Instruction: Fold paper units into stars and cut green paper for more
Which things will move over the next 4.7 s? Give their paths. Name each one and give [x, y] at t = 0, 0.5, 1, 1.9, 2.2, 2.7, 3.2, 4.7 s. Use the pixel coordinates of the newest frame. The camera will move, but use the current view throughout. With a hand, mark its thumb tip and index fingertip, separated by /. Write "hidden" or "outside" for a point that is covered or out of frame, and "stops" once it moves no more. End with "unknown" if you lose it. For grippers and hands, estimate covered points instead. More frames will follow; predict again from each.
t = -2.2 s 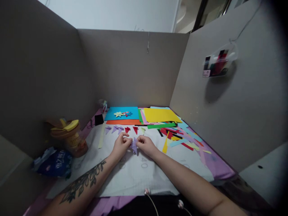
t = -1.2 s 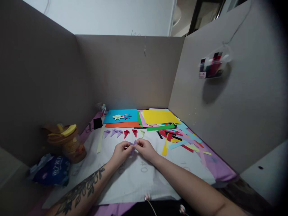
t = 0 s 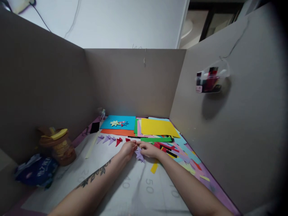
purple partly assembled paper star: [139, 155] [140, 147] [137, 149] [140, 140] [138, 143] [137, 144] stops
pale green folded paper unit: hidden hidden [134, 144] [132, 146] [134, 149] [134, 149] stops
left hand: [137, 146]/[137, 142] [136, 147]/[136, 141] [134, 147]/[135, 140] [131, 143]/[130, 144] [135, 146]/[132, 146] [134, 145]/[131, 146] [134, 146]/[131, 146] [135, 148]/[132, 146]
right hand: [142, 152]/[142, 153] [141, 148]/[143, 148] [138, 147]/[140, 147] [142, 140]/[145, 144] [140, 143]/[142, 147] [139, 146]/[141, 150] [138, 147]/[141, 151] [136, 150]/[138, 152]

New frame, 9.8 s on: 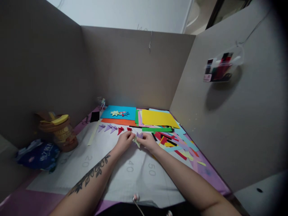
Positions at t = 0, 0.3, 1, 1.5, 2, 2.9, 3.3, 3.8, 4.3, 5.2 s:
purple partly assembled paper star: [139, 136] [139, 135] [141, 135] [142, 134] [144, 131] [148, 128] [147, 130] [146, 132] stops
pale green folded paper unit: [137, 143] [138, 143] [137, 136] [137, 136] [141, 131] [143, 129] [143, 130] [141, 131] stops
red folded paper unit: [130, 130] [130, 130] [130, 130] [130, 130] [130, 130] [133, 122] [138, 134] stops
left hand: [134, 134]/[132, 139] [136, 136]/[134, 134] [135, 137]/[134, 133] [134, 135]/[134, 133] [128, 126]/[129, 126] [133, 122]/[132, 123] [136, 132]/[136, 130] [136, 134]/[136, 134] stops
right hand: [136, 139]/[140, 141] [137, 137]/[140, 140] [138, 137]/[139, 138] [138, 136]/[139, 137] [143, 132]/[144, 134] [145, 130]/[146, 131] [145, 132]/[145, 131] [144, 133]/[144, 132] [142, 134]/[142, 133] [142, 135]/[142, 133]

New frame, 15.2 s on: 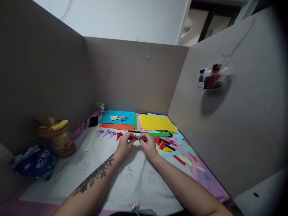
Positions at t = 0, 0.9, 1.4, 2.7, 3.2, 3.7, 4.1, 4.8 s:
purple partly assembled paper star: [142, 138] [141, 139] [141, 139] [137, 137] [136, 135] [138, 136] [142, 138] [145, 135]
pale green folded paper unit: hidden [137, 138] [137, 137] [133, 135] [131, 133] [134, 133] [139, 138] [141, 134]
red folded paper unit: [135, 137] [135, 142] [135, 142] [132, 141] [131, 140] [133, 140] [135, 143] [139, 139]
left hand: [135, 138]/[134, 139] [134, 137]/[134, 140] [133, 137]/[133, 139] [135, 137]/[131, 135] [132, 135]/[128, 132] [134, 137]/[129, 133] [136, 140]/[132, 135] [117, 128]/[116, 129]

